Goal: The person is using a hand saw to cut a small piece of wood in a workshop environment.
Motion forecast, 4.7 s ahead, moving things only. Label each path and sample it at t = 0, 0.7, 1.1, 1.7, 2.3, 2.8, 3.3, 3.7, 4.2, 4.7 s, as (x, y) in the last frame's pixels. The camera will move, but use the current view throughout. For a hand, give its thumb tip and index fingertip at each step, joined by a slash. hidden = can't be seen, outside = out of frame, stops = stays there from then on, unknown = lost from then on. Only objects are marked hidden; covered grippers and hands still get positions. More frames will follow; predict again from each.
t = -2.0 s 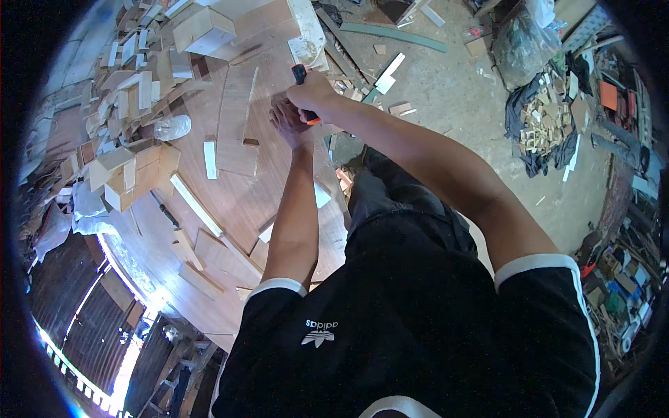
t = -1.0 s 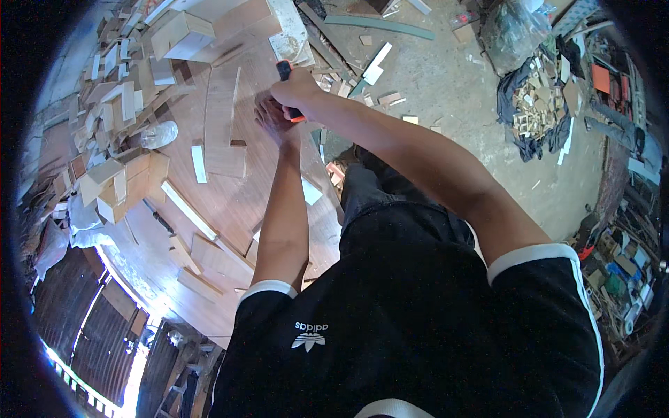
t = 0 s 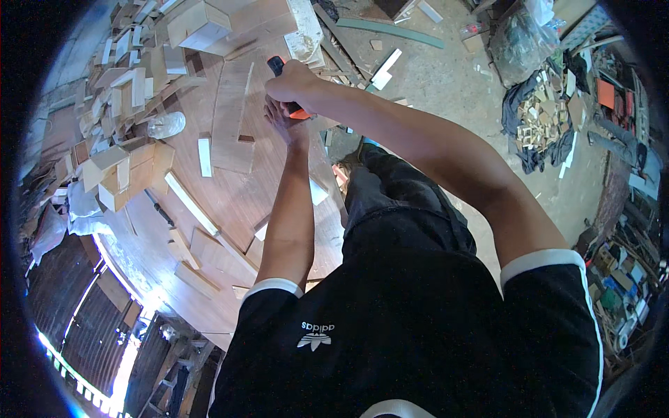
hand saw with orange and black handle: (287, 89) (309, 76) (304, 86) (313, 74) (308, 77) (318, 81) (314, 75) (304, 78) (298, 82) (296, 83)
right hand: (275, 84)/(282, 87) (291, 77)/(295, 79) (292, 81)/(295, 82) (302, 73)/(304, 75) (294, 74)/(298, 75) (304, 75)/(308, 73) (303, 64)/(307, 63) (288, 75)/(290, 76) (275, 86)/(283, 87) (286, 79)/(290, 83)

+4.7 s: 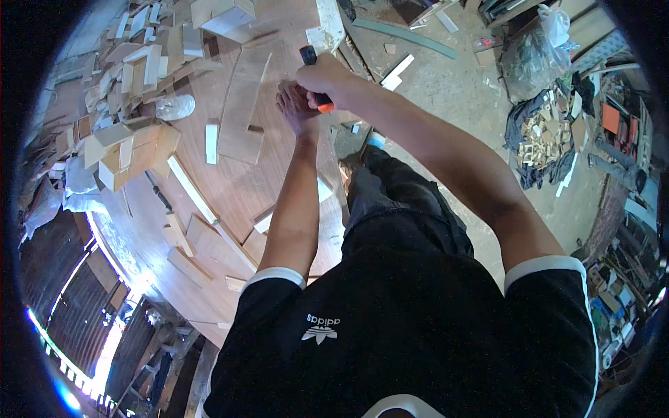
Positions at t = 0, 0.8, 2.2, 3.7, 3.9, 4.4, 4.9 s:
hand saw with orange and black handle: (317, 79) (319, 75) (343, 74) (326, 76) (339, 72) (340, 69) (396, 77)
right hand: (306, 74)/(310, 78) (306, 71)/(312, 74) (326, 66)/(329, 65) (312, 73)/(315, 73) (321, 66)/(327, 64) (321, 62)/(326, 60) (379, 83)/(388, 79)

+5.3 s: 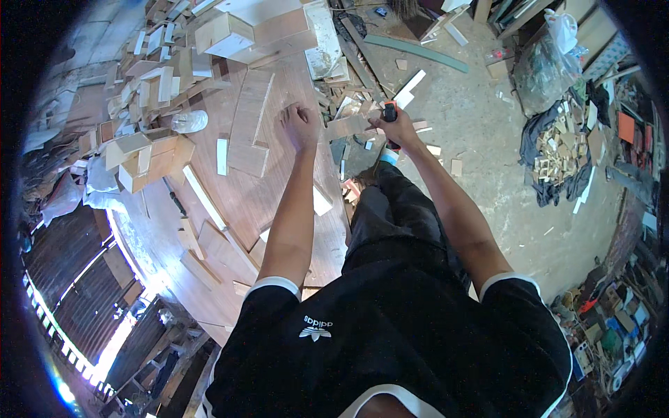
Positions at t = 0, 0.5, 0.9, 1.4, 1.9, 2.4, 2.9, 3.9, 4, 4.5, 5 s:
hand saw with orange and black handle: (390, 120) (414, 135) (451, 169) (440, 215) (409, 270) (407, 280) (427, 269) (378, 148) (376, 144) (385, 137) (362, 128)
notched wood strip with one white face: (341, 127) (333, 130) (367, 167) (384, 248) (389, 288) (384, 269) (378, 270) (332, 149) (328, 143) stops
left hand: (306, 109)/(302, 106) (316, 146)/(312, 138) (319, 176)/(317, 169) (326, 264)/(323, 243) (352, 279)/(347, 259) (363, 274)/(358, 248) (372, 273)/(365, 249) (328, 144)/(328, 139) (323, 132)/(321, 129) (320, 114)/(315, 110) (316, 115)/(312, 109)
right hand: (372, 120)/(383, 119) (397, 130)/(404, 131) (449, 164)/(435, 163) (448, 220)/(437, 215) (398, 280)/(405, 271) (388, 276)/(397, 270) (407, 263)/(413, 259) (356, 144)/(369, 144) (353, 138)/(365, 139) (367, 131)/(378, 132) (365, 138)/(370, 133)

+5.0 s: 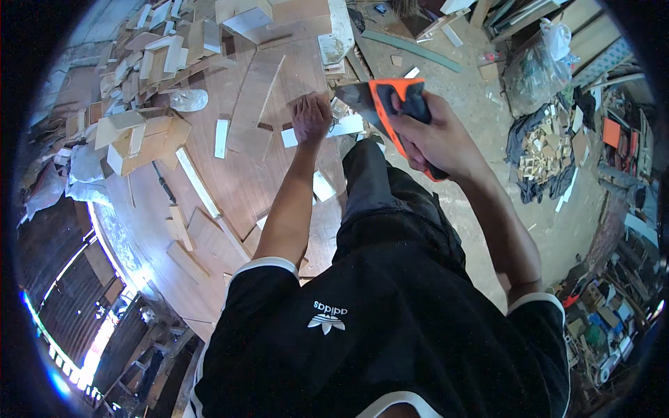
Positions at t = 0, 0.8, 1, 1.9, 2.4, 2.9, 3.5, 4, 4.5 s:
hand saw with orange and black handle: (389, 110) (330, 92) (340, 87) (334, 87) (340, 87) (332, 89) stops
left hand: (321, 101)/(317, 96) (323, 104)/(312, 93) (335, 102)/(324, 90) (328, 111)/(316, 93) (324, 106)/(312, 91) stops
right hand: (393, 119)/(395, 115) (314, 91)/(317, 94) (320, 85)/(322, 93) (310, 85)/(315, 94) (321, 85)/(322, 90) (320, 84)/(321, 90) (322, 84)/(325, 86) (319, 78)/(322, 81) (314, 88)/(317, 93)

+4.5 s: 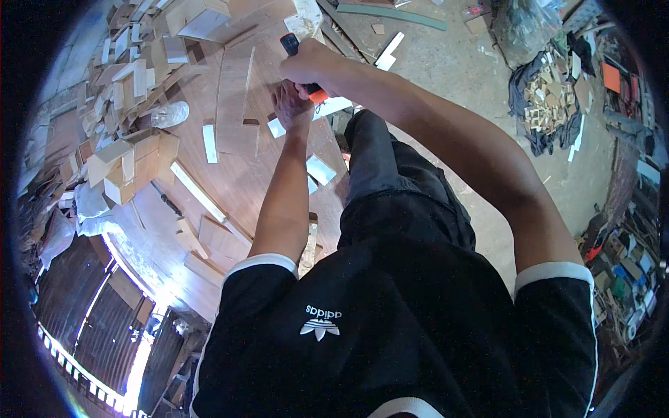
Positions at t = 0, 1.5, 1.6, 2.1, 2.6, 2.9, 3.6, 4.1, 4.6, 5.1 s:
hand saw with orange and black handle: (304, 69) (327, 73) (323, 70) (320, 68) (314, 65) (313, 68) (309, 69) (312, 71) stops
right hand: (287, 71)/(292, 76) (312, 65)/(315, 67) (307, 64)/(310, 66) (305, 62)/(308, 61) (298, 60)/(300, 59) (293, 64)/(297, 64) (292, 66)/(295, 64) (293, 72)/(297, 67) (295, 74)/(297, 72) (292, 77)/(294, 74)

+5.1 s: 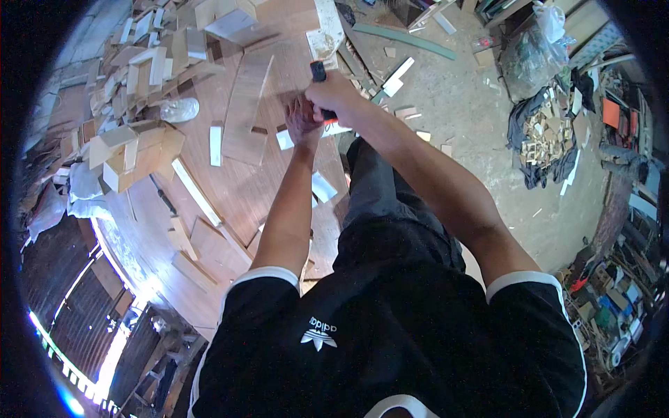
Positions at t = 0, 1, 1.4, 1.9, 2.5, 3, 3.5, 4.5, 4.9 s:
hand saw with orange and black handle: (324, 93) (319, 90) (327, 87) (336, 81) (337, 92) (345, 95) (327, 89) (323, 93) (318, 96)
right hand: (305, 93)/(308, 90) (302, 91)/(307, 87) (307, 89)/(311, 88) (315, 80)/(320, 77) (320, 89)/(325, 87) (325, 89)/(333, 87) (308, 87)/(313, 84) (305, 94)/(309, 91) (304, 97)/(306, 95)

